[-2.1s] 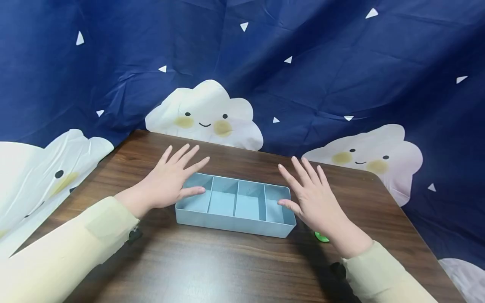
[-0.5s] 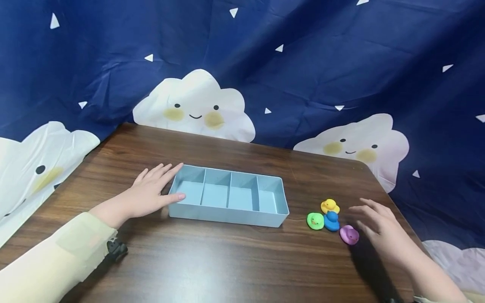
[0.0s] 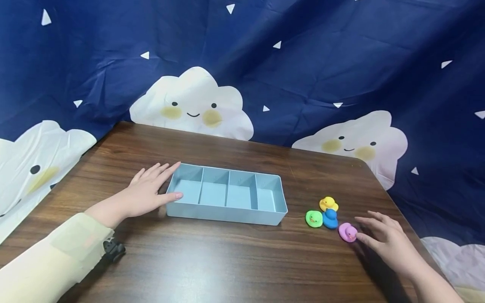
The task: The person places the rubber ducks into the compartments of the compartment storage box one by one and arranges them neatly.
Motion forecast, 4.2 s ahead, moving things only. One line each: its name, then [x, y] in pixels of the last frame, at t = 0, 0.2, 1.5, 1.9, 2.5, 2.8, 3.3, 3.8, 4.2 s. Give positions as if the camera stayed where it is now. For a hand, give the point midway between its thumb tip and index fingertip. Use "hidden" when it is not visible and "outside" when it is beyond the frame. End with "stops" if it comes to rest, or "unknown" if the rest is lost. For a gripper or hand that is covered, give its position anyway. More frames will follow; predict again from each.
pink rubber duck: [348, 232] [348, 232] [347, 232] [346, 231] [347, 217] [344, 206] [318, 199] [289, 190] [266, 188]
right hand: [361, 228] [359, 231] [358, 233] [359, 231] [361, 216] [358, 206] [332, 198] [301, 189] [278, 188]

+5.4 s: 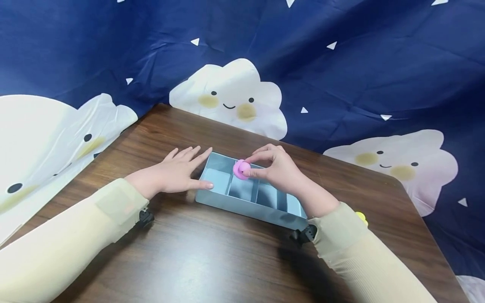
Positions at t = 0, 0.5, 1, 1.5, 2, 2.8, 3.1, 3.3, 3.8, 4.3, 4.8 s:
pink rubber duck: [242, 170] [232, 166] [225, 167] [221, 171] [219, 173] [216, 176] [215, 177] stops
right hand: [250, 169] [239, 165] [232, 166] [227, 169] [225, 172] [222, 175] [222, 176] stops

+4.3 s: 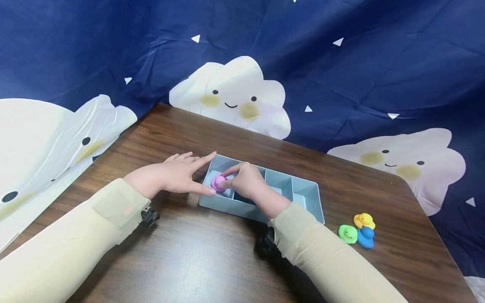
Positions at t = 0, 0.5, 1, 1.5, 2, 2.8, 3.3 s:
right hand: [225, 181] [225, 182] [285, 170] [402, 217] [385, 220] [376, 216] [378, 216]

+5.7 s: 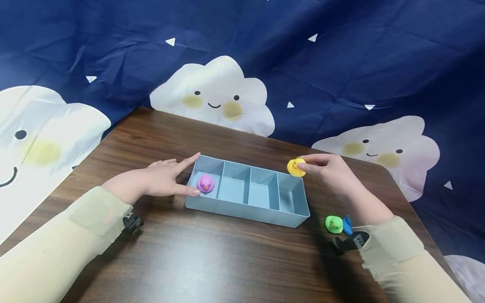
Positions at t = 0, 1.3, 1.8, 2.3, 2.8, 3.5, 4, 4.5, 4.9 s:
yellow rubber duck: [296, 167] [247, 174] [240, 178] [236, 182] [234, 187] [232, 190] stops
right hand: [302, 163] [252, 172] [246, 176] [241, 179] [238, 185] stops

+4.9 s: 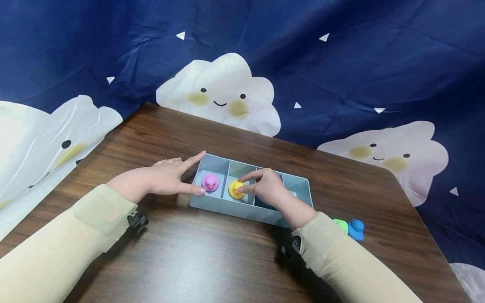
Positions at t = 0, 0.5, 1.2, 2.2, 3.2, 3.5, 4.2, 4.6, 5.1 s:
blue rubber duck: [356, 230] [356, 230] [356, 230] [357, 230] [357, 226] [358, 220] [345, 201] [327, 189] [299, 181]
right hand: [244, 187] [244, 186] [325, 182] [369, 222] [367, 222] [369, 216] [354, 195] [335, 183] [304, 176]

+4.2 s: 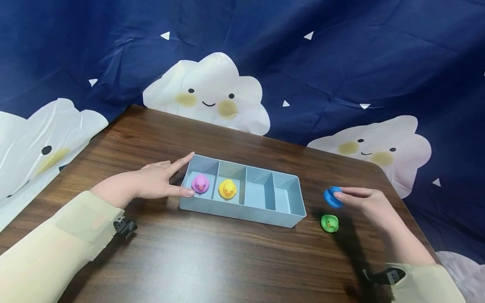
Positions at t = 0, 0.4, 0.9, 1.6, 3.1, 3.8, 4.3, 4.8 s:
blue rubber duck: [333, 197] [316, 186] [288, 179] [266, 182] [255, 193] stops
right hand: [342, 191] [324, 179] [293, 174] [272, 178] [261, 186] stops

